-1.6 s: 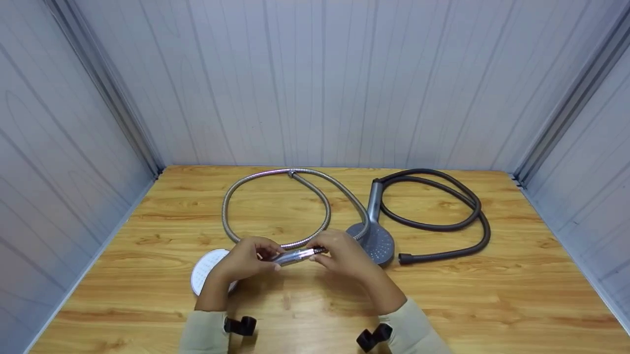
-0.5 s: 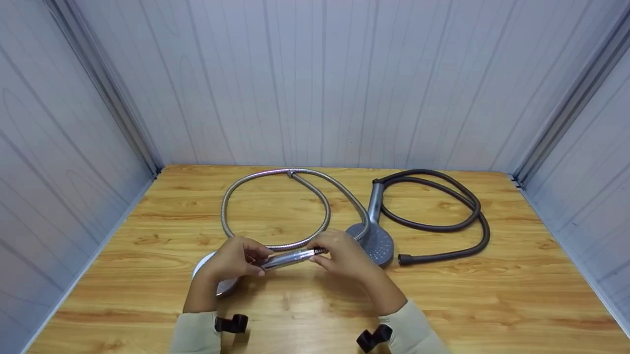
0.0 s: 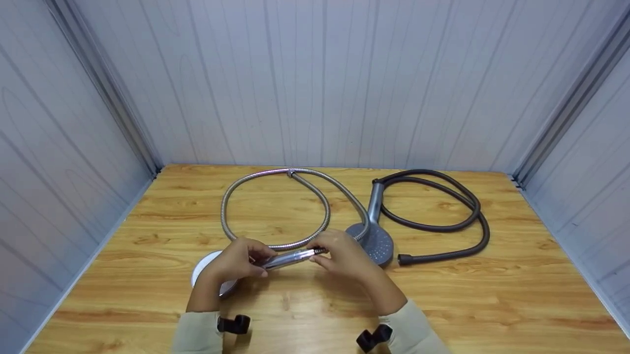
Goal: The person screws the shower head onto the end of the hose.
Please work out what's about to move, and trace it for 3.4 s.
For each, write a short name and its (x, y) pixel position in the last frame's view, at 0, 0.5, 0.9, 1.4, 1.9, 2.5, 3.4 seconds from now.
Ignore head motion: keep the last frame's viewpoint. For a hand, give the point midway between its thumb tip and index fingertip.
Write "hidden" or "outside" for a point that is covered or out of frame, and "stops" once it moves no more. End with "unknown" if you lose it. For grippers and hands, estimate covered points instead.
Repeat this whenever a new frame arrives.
white-faced chrome shower head: (207, 267) (204, 265) (197, 266) (184, 266) (176, 267) (172, 268) (167, 258)
left hand: (270, 264) (268, 261) (261, 257) (249, 255) (243, 255) (237, 255) (230, 248)
right hand: (305, 252) (303, 252) (310, 243) (316, 235) (317, 232) (316, 232) (312, 234)

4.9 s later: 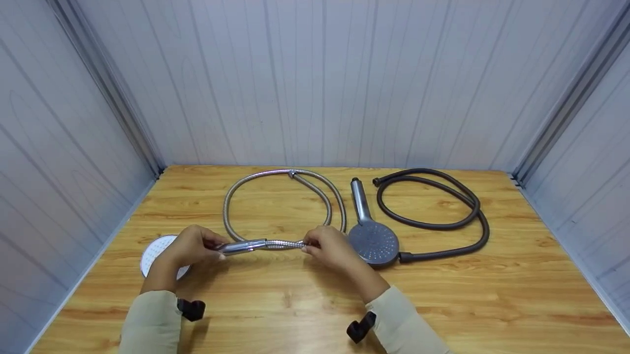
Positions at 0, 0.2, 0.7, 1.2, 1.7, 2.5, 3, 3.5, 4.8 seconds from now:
white-faced chrome shower head: (163, 255) (164, 251) (167, 241) (170, 237) (172, 231) (170, 223) stops
left hand: (224, 249) (224, 248) (221, 243) (223, 240) (220, 238) (206, 234) (202, 233) (202, 230) (233, 232)
right hand: (299, 246) (298, 248) (295, 252) (294, 256) (291, 259) (297, 256) (303, 251) (305, 252) (311, 254)

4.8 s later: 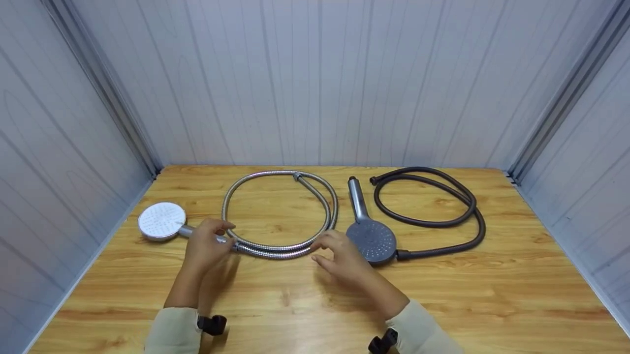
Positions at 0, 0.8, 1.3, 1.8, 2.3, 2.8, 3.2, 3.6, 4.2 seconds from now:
left hand: (231, 232) (248, 235) (260, 236) (270, 239) (278, 240) (282, 240) (289, 241) (293, 239) (301, 240)
right hand: (309, 252) (317, 251) (322, 250) (331, 252) (336, 253) (342, 252) (345, 251) (350, 248) (360, 250)

